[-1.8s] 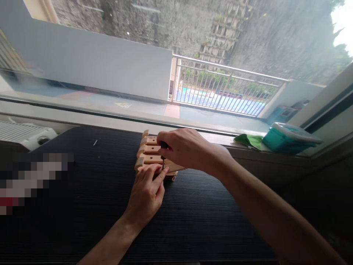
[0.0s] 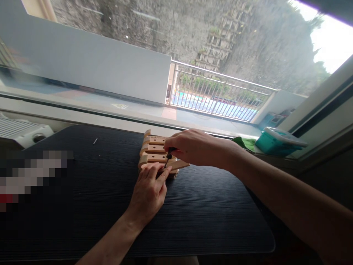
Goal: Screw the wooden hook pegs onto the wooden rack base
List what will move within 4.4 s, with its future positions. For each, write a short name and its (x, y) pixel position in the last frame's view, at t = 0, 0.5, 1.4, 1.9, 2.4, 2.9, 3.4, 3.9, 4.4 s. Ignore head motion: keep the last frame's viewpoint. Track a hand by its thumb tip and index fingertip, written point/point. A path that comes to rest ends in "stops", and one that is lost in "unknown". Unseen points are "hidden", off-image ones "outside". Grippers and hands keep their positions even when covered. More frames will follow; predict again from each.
right hand: (175, 151)/(172, 157) (172, 150)/(170, 151) (173, 149)/(170, 148) (167, 145)/(173, 147) (166, 146)/(170, 150) (169, 144)/(173, 149) (168, 146)/(173, 148) (171, 148)/(169, 151) (167, 146)/(173, 150)

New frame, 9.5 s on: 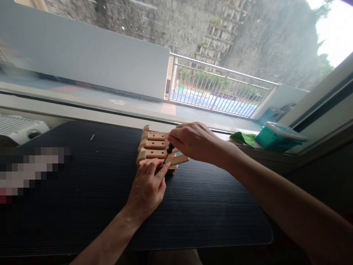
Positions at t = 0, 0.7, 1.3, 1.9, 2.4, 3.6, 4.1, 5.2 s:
right hand: (170, 136)/(177, 145) (171, 138)/(176, 144) (163, 143)/(168, 149) (163, 143)/(166, 148) (166, 141)/(174, 145) (165, 143)/(172, 151) (165, 139)/(173, 144) (163, 143)/(169, 149)

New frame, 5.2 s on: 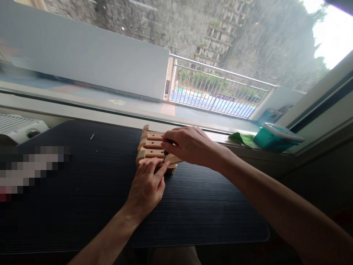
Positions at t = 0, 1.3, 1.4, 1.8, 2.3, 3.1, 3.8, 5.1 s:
right hand: (162, 142)/(168, 148) (167, 141)/(169, 148) (166, 140)/(170, 144) (162, 139)/(167, 144) (165, 137)/(171, 143) (166, 140)/(170, 145) (170, 138)/(173, 141) (171, 138)/(169, 143)

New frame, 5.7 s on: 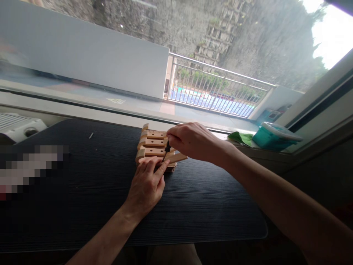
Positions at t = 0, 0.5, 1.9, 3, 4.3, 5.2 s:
black and red screwdriver: (168, 147) (168, 146) (166, 147) (178, 137) (168, 130) (166, 136)
right hand: (170, 136)/(175, 144) (169, 135)/(173, 138) (169, 142)/(167, 142) (180, 127)/(177, 127) (170, 134)/(168, 133) (162, 137)/(165, 142)

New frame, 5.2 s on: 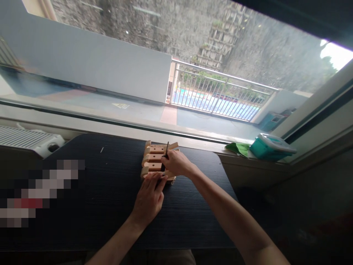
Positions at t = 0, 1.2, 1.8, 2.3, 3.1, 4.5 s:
black and red screwdriver: (167, 155) (172, 155) (172, 168) (168, 169) (165, 166) (167, 169)
right hand: (162, 156)/(166, 159) (172, 159)/(169, 159) (176, 168)/(174, 173) (169, 169)/(171, 172) (165, 163)/(163, 166) (165, 164)/(167, 168)

